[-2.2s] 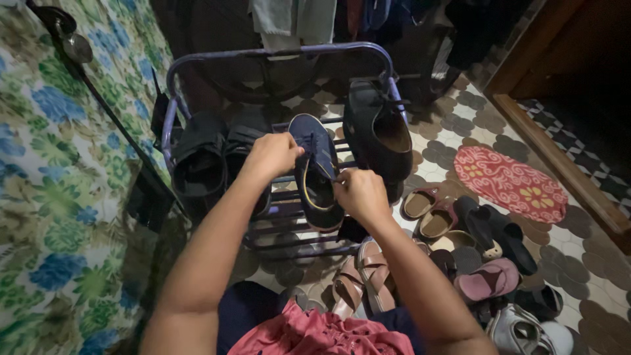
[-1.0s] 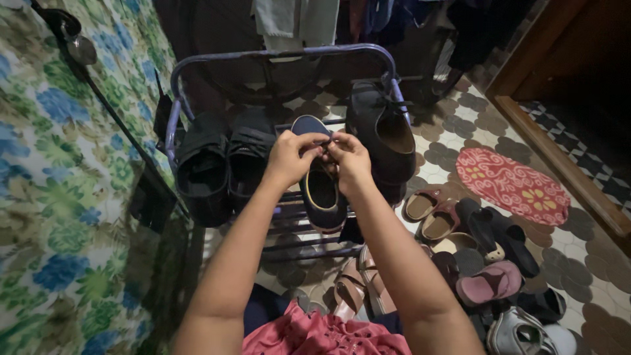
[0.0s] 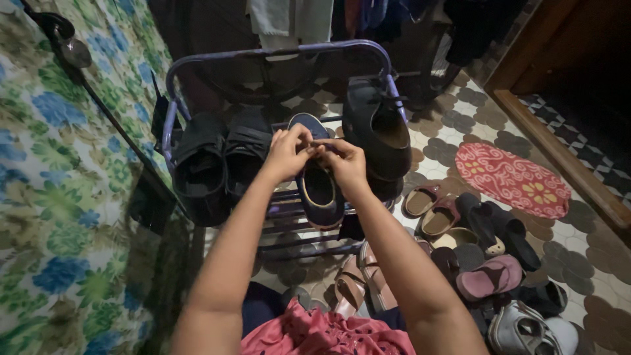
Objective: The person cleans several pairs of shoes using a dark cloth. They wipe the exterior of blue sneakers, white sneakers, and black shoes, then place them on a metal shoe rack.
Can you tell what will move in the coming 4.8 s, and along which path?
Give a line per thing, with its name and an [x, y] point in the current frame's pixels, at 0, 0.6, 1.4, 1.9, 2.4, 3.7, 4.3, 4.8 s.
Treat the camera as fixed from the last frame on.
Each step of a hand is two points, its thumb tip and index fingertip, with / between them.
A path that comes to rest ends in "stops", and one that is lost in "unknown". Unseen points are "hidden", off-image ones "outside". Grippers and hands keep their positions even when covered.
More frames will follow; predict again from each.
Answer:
left hand: [314, 150]/[307, 139] [308, 145]/[320, 137] [303, 128]/[302, 129] [300, 130]/[301, 126] [325, 149]/[313, 142] [294, 156]/[290, 153] [312, 141]/[313, 140] [315, 152]/[315, 144]
right hand: [320, 150]/[315, 142] [320, 157]/[322, 150] [313, 162]/[321, 159] [311, 172]/[316, 168] [315, 169]/[326, 163] [320, 165]/[323, 165] [331, 141]/[329, 148] [324, 143]/[322, 146]

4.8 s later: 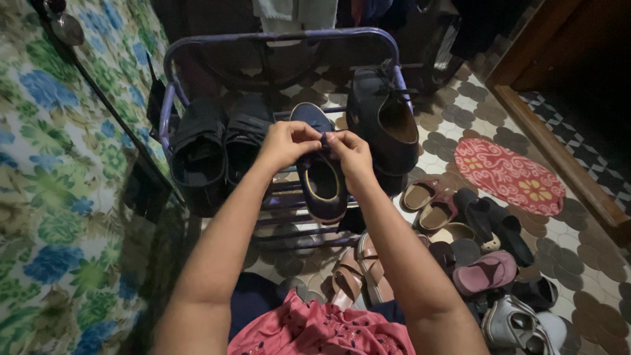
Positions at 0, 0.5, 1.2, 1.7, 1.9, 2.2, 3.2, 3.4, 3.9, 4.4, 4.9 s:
navy blue sneaker: [318, 164] [317, 166] [318, 166] [316, 163] [317, 162] [317, 164] [317, 166] [316, 164] [317, 164] [318, 146] [326, 143]
left hand: [319, 145]/[319, 137] [317, 152]/[316, 139] [312, 144]/[318, 136] [303, 140]/[300, 138] [300, 137]/[298, 137] [304, 138]/[308, 135] [310, 141]/[305, 140] [307, 140]/[303, 141] [299, 134]/[296, 122] [307, 167]/[301, 169] [315, 143]/[302, 139]
right hand: [328, 136]/[326, 140] [325, 141]/[326, 144] [321, 145]/[329, 145] [325, 150]/[330, 149] [327, 150]/[330, 150] [324, 153]/[326, 144] [320, 150]/[325, 146] [322, 152]/[327, 147] [329, 158]/[339, 144] [337, 168]/[347, 159] [368, 193]/[370, 188]

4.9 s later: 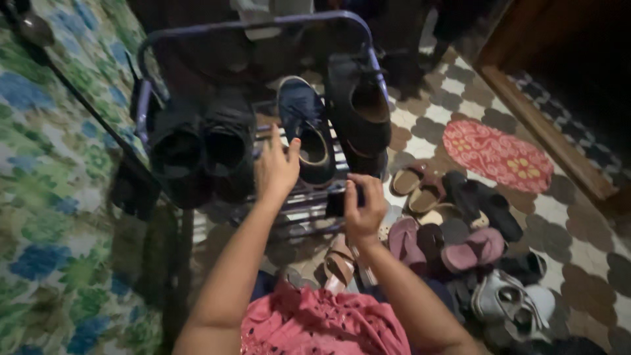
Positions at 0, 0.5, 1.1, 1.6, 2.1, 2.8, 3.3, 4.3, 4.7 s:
navy blue sneaker: hidden [378, 172] [378, 172] [375, 173] [387, 177] [415, 192] [432, 156] [472, 216] [469, 239]
black sock: hidden hidden hidden hidden hidden hidden [461, 243] [481, 276] [465, 292]
left hand: [297, 139]/[285, 136] [368, 223]/[366, 217] [379, 219]/[383, 211] [383, 223]/[382, 212] [380, 233]/[381, 225] [397, 217]/[404, 226] [421, 210]/[391, 167] [416, 217]/[444, 187] [398, 210]/[406, 187]
right hand: [352, 184]/[353, 180] [425, 240]/[430, 227] [384, 216]/[381, 207] [365, 210]/[363, 197] [389, 195]/[392, 193] [412, 238]/[416, 224] [461, 247]/[462, 241] [454, 252]/[460, 200] [450, 273]/[472, 243]

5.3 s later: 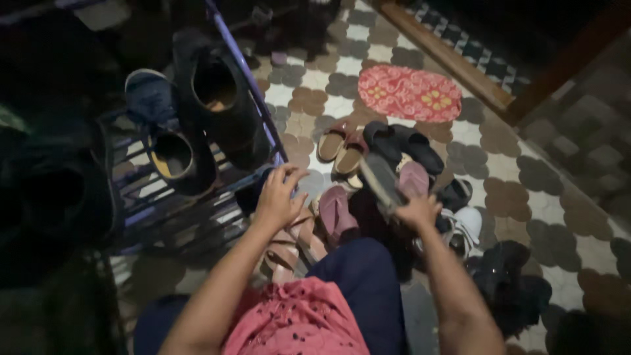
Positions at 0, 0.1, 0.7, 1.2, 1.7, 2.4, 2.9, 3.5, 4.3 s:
navy blue sneaker: [385, 187] [387, 174] [351, 190] [315, 196] [304, 201] [297, 190] [291, 199] [217, 246] [168, 249]
dark cloth: [250, 193] [250, 193] [250, 193] [250, 193] [250, 193] [250, 193] [250, 193] [279, 186] [263, 190]
black sock: [402, 235] [380, 212] [427, 142] [373, 175] [285, 252] [295, 233] hidden hidden hidden
left hand: [305, 196]/[307, 173] [312, 197]/[316, 170] [310, 216]/[306, 194] [285, 217]/[290, 213] [281, 227]/[284, 225] [284, 226]/[281, 216] [271, 236]/[275, 230] [202, 282]/[206, 266] [113, 333]/[140, 290]
right hand: [391, 213]/[401, 188] [394, 199]/[401, 170] [453, 124]/[451, 94] [380, 179]/[390, 167] [282, 286]/[286, 259] [281, 263]/[292, 227] [268, 258]/[271, 242] [278, 192]/[297, 163] [247, 183]/[244, 165]

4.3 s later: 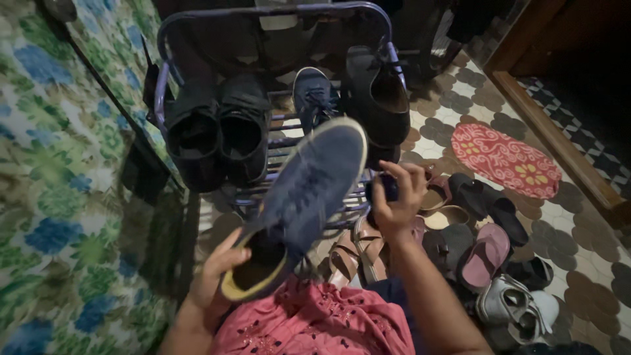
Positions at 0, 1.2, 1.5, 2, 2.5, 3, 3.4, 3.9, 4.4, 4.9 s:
navy blue sneaker: [299, 205] [325, 113] [343, 94] [355, 156] [362, 188] [353, 147] [358, 140] [346, 115] [344, 121] [302, 132]
dark cloth: [385, 189] [413, 126] [306, 169] [404, 63] [418, 102] [389, 168] [383, 114] [361, 159] [374, 208] [402, 174]
left hand: [245, 252]/[264, 228] [318, 143]/[306, 119] [323, 172]/[295, 136] [325, 209]/[313, 159] [321, 237]/[324, 188] [317, 204]/[324, 166] [328, 210]/[330, 147] [326, 169]/[317, 133] [318, 163]/[309, 132] [310, 166]/[294, 138]
right hand: [378, 178]/[385, 162] [431, 130]/[472, 96] [311, 179]/[293, 148] [406, 71]/[405, 34] [406, 124]/[403, 86] [377, 180]/[383, 143] [387, 133]/[387, 96] [368, 184]/[365, 138] [382, 197]/[399, 171] [389, 200]/[390, 175]

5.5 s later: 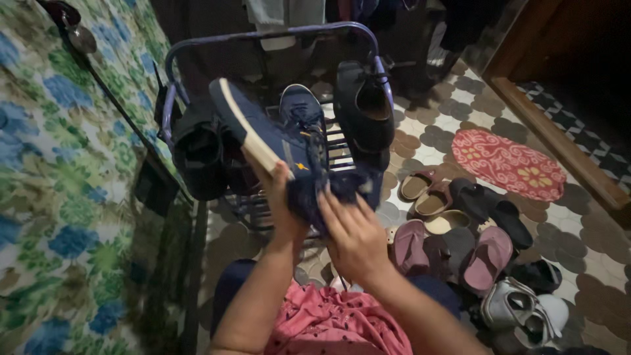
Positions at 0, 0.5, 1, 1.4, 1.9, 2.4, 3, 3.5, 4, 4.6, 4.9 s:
navy blue sneaker: [271, 143] [295, 112] [310, 115] [318, 123] [311, 112] [306, 121] [303, 115] [303, 121] [311, 124] [313, 118] [318, 120]
dark cloth: [330, 195] [336, 218] [315, 184] [349, 219] [351, 181] [314, 185] stops
left hand: [287, 168]/[252, 146] [260, 105]/[287, 92] [295, 116]/[299, 115] [305, 119]/[287, 110] [320, 128]/[310, 110] [331, 189]/[272, 129] [333, 172]/[307, 149] [301, 174]/[271, 143] [306, 128]/[294, 119] [304, 121]/[301, 116] [306, 111]/[299, 106]
right hand: [326, 230]/[324, 197] [340, 207]/[357, 148] [318, 177]/[336, 134] [374, 217]/[368, 220] [334, 215]/[338, 192] [318, 166]/[338, 132] [311, 164]/[316, 130] [315, 167]/[314, 120] [323, 113]/[329, 104] [353, 120]/[359, 117] [354, 111]/[352, 105]

